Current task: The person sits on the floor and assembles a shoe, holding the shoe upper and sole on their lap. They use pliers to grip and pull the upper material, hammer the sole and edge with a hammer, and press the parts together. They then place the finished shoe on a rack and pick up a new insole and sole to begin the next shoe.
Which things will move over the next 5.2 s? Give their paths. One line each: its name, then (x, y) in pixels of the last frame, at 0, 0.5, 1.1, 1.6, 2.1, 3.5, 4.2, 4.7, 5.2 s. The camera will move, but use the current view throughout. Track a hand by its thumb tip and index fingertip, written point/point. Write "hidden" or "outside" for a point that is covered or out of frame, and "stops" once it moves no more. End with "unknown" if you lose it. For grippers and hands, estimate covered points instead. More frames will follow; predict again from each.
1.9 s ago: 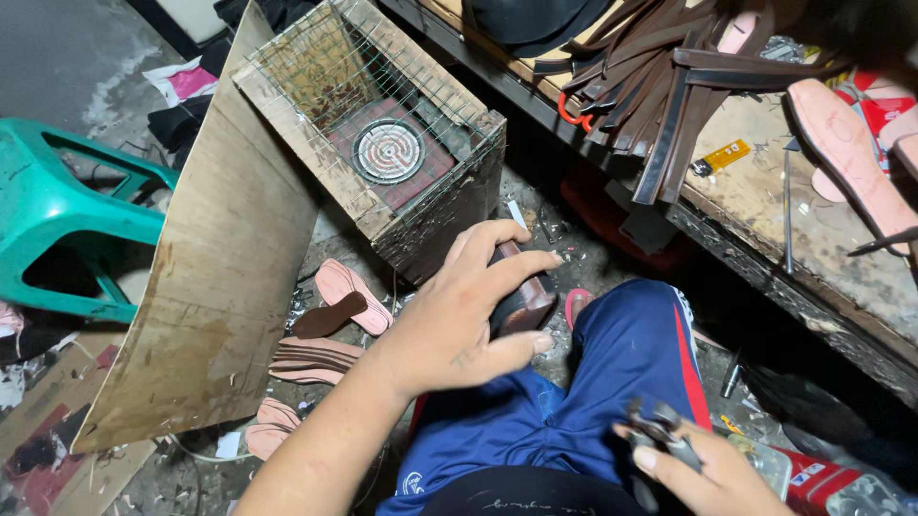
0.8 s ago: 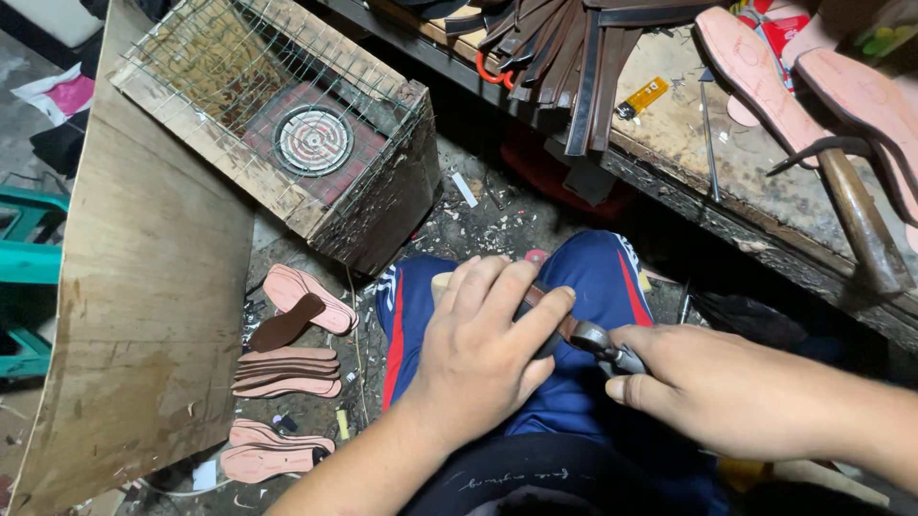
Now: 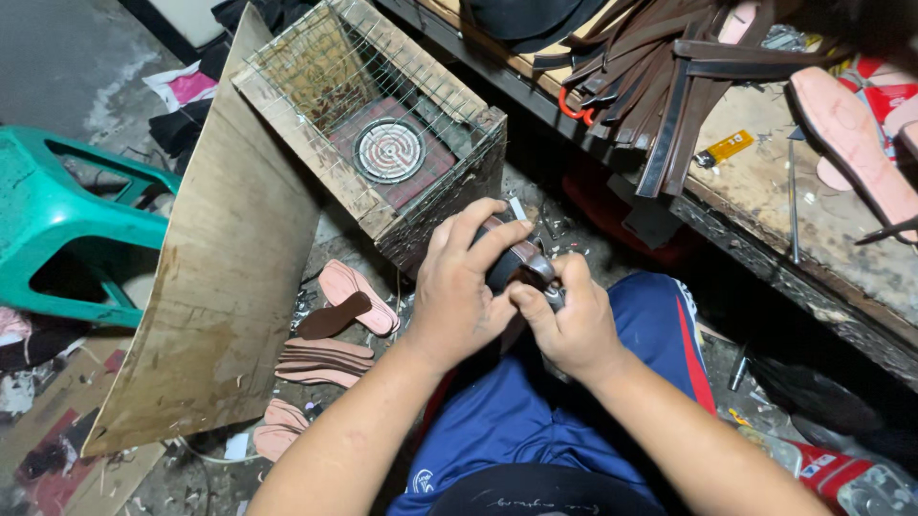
black shoe on a wooden last: (506, 261) (508, 298) (534, 355) (552, 366) (532, 300) (525, 300) (509, 290) (517, 391) (525, 370)
gray-handled pincer pliers: (554, 291) (573, 356) (664, 438) (664, 440) (575, 339) (581, 362) (560, 340) (668, 474) (646, 469)
left hand: (523, 285)/(522, 225) (519, 322)/(529, 272) (547, 394)/(570, 354) (563, 411)/(595, 367) (535, 330)/(562, 278) (534, 320)/(536, 255) (524, 320)/(496, 232) (542, 420)/(502, 327) (499, 379)/(510, 292)
right hand: (518, 290)/(544, 275) (567, 356)/(533, 342) (621, 418)/(603, 420) (627, 441)/(626, 447) (548, 340)/(564, 319) (562, 377)/(548, 340) (549, 363)/(551, 346) (663, 500)/(653, 436) (572, 348)/(557, 314)

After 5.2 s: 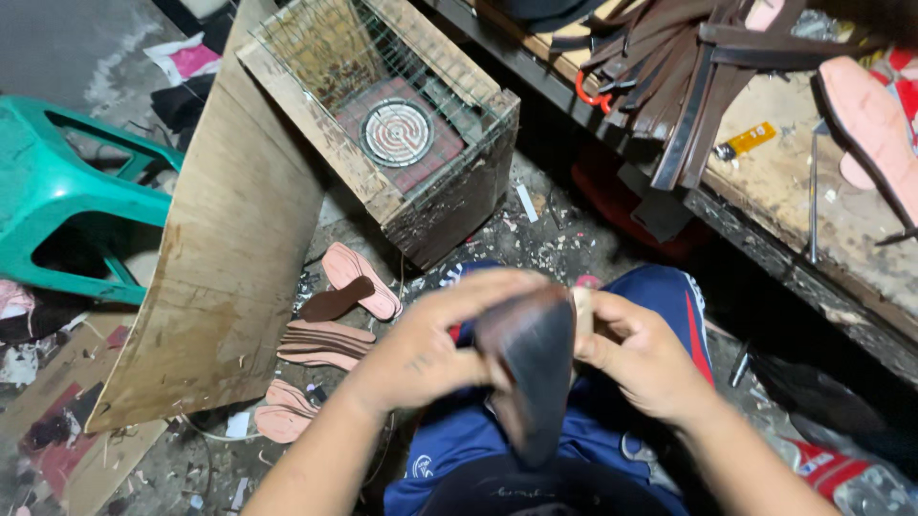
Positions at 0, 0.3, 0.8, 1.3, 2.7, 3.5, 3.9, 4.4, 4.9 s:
black shoe on a wooden last: (531, 361) (513, 343) (549, 365) (534, 345) (529, 335) (537, 354) (553, 290) (569, 294) (567, 308)
gray-handled pincer pliers: (648, 462) (648, 462) (648, 462) (648, 462) (648, 462) (648, 462) (660, 457) (699, 414) (578, 385)
left hand: (506, 369)/(519, 283) (501, 318)/(517, 291) (550, 365)/(553, 331) (528, 318)/(519, 306) (510, 310)/(512, 292) (540, 298)/(532, 245) (498, 315)/(482, 278) (557, 297)/(550, 287) (511, 350)/(519, 310)
right hand: (578, 341)/(564, 306) (546, 361)/(554, 338) (590, 353)/(582, 307) (560, 333)/(570, 263) (575, 277)/(553, 264) (569, 284)/(565, 262) (639, 472)/(675, 427) (674, 393)/(662, 381) (572, 409)/(569, 350)

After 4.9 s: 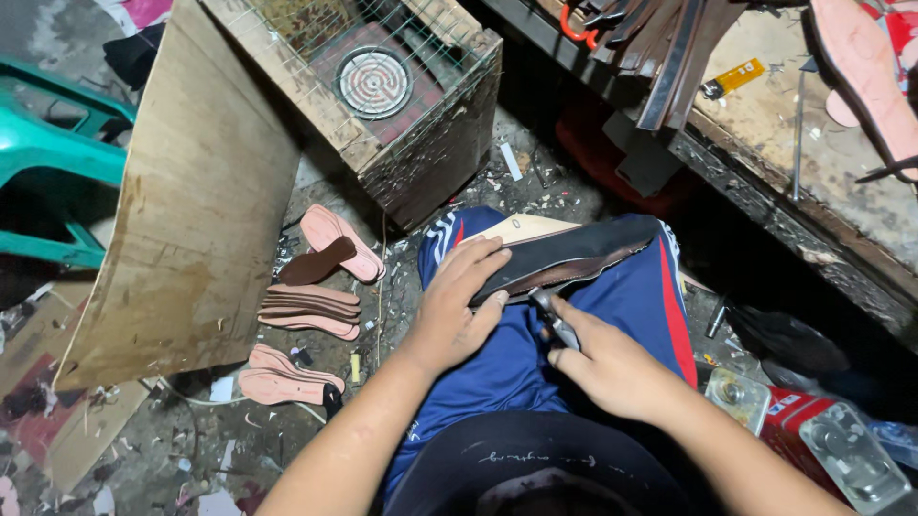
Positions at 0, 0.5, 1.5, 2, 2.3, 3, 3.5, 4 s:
black shoe on a wooden last: (552, 255) (551, 255) (556, 246) (555, 251) (565, 247) stops
gray-handled pincer pliers: (562, 330) (548, 327) (583, 295) (581, 300) (611, 294) (609, 280) (600, 289) (601, 320)
left hand: (496, 299)/(503, 258) (492, 298)/(503, 266) (521, 280)/(518, 229) (530, 277)/(525, 228) (553, 266)/(555, 216) (547, 267)/(557, 218) (572, 255)/(574, 212) (571, 264)/(573, 218)
right hand: (557, 357)/(554, 301) (550, 354)/(549, 316) (600, 319)/(605, 270) (585, 327)/(603, 317) (609, 314)/(622, 287) (604, 289)/(616, 268) (600, 312)/(606, 288) (595, 314)/(581, 304)

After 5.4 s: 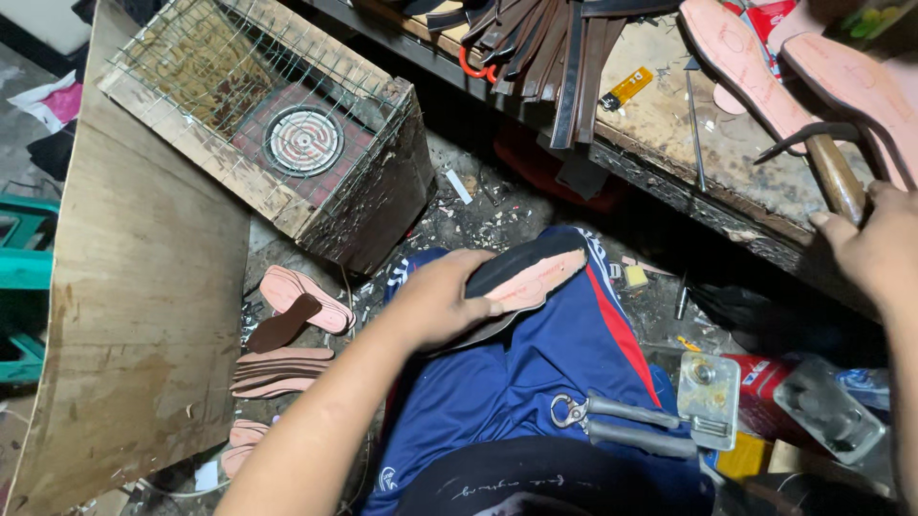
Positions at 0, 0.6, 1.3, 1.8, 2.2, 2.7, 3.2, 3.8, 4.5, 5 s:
black shoe on a wooden last: (505, 287) (508, 279) (495, 280) (500, 275) (518, 279) (482, 279) (487, 290) (488, 290) (485, 305) (489, 288)
gray-handled pincer pliers: (620, 423) (620, 423) (620, 423) (620, 423) (620, 423) (620, 423) (630, 386) (643, 339) (580, 328) (570, 323)
wooden-handled cobbler hammer: (836, 175) (627, 272) (539, 283) (525, 292) (793, 180) (837, 198) stops
left hand: (501, 311)/(497, 259) (499, 292)/(505, 259) (459, 310)/(464, 265) (464, 304)/(471, 261) (534, 305)/(526, 255) (442, 292)/(424, 256) (476, 302)/(465, 271) (520, 301)/(512, 250) (526, 312)/(527, 268) (528, 302)/(516, 259)
right hand: (807, 203)/(862, 184) (621, 303)/(630, 280) (547, 317)/(565, 285) (543, 324)/(560, 302) (777, 226)/(821, 204) (649, 358)/(657, 327) (605, 410)/(620, 385) (621, 355)/(625, 324) (577, 346)/(597, 327) (572, 336)/(585, 320)

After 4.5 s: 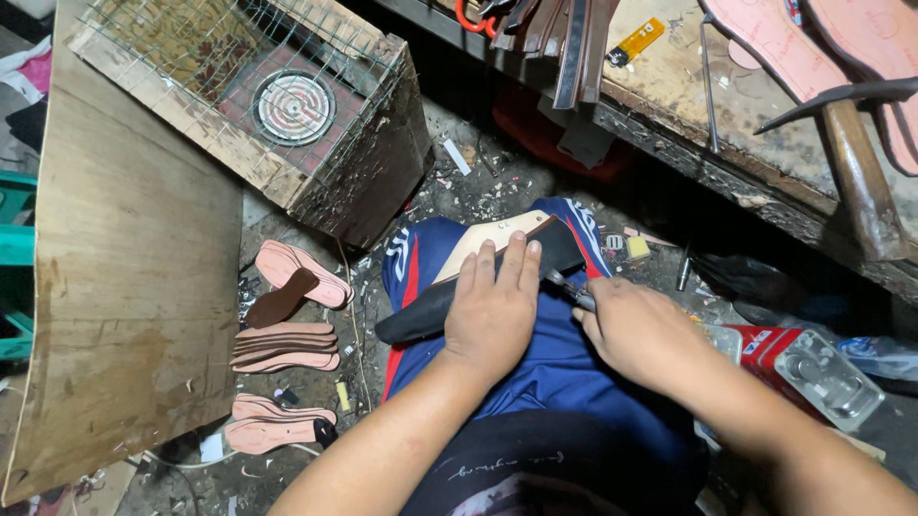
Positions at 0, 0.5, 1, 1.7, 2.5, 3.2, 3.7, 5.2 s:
black shoe on a wooden last: (485, 275) (489, 259) (490, 257) (490, 257) (497, 257) (484, 248) (489, 253) (499, 256)
gray-handled pincer pliers: (582, 298) (572, 293) (565, 287) (586, 320) (532, 328) (514, 313) (502, 316) (520, 304)
left hand: (527, 282)/(529, 237) (530, 272)/(517, 228) (529, 253)/(518, 222) (481, 293)/(466, 228) (481, 333)/(469, 269) (482, 317)/(472, 260) (479, 316)/(470, 255) (480, 306)/(493, 262)
right hand: (579, 316)/(599, 297) (574, 307)/(586, 290) (577, 309)/(584, 291) (562, 318)/(552, 304) (519, 348)/(516, 308) (522, 329)/(512, 286) (509, 335)/(505, 300) (537, 327)/(541, 297)

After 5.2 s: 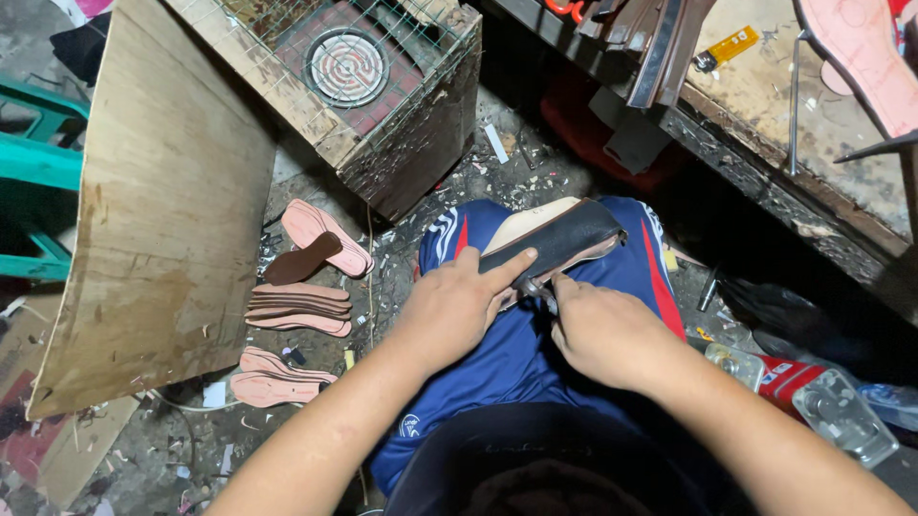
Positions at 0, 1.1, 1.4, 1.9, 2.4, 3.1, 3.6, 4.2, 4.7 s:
black shoe on a wooden last: (538, 249) (535, 246) (539, 248) (537, 245) (536, 241) (534, 241) (517, 250) (533, 269) (535, 264)
gray-handled pincer pliers: (549, 301) (554, 295) (562, 296) (568, 289) (574, 280) (601, 360) (626, 374) stops
wooden-handled cobbler hammer: (901, 155) (901, 155) (901, 155) (901, 155) (901, 155) (901, 155) outside (723, 302) (583, 290)
left hand: (511, 297)/(531, 254) (526, 272)/(540, 228) (528, 280)/(540, 234) (533, 273)/(541, 223) (540, 260)/(532, 212) (558, 250)/(517, 243) (485, 313)/(461, 250) (489, 297)/(497, 270) (498, 295)/(501, 271)
right hand: (563, 327)/(570, 297) (581, 313)/(584, 294) (587, 312)/(593, 303) (592, 305)/(596, 294) (583, 297)/(600, 283) (611, 376)/(601, 318) (855, 223)/outside (651, 309)/(654, 277) (563, 309)/(560, 277)

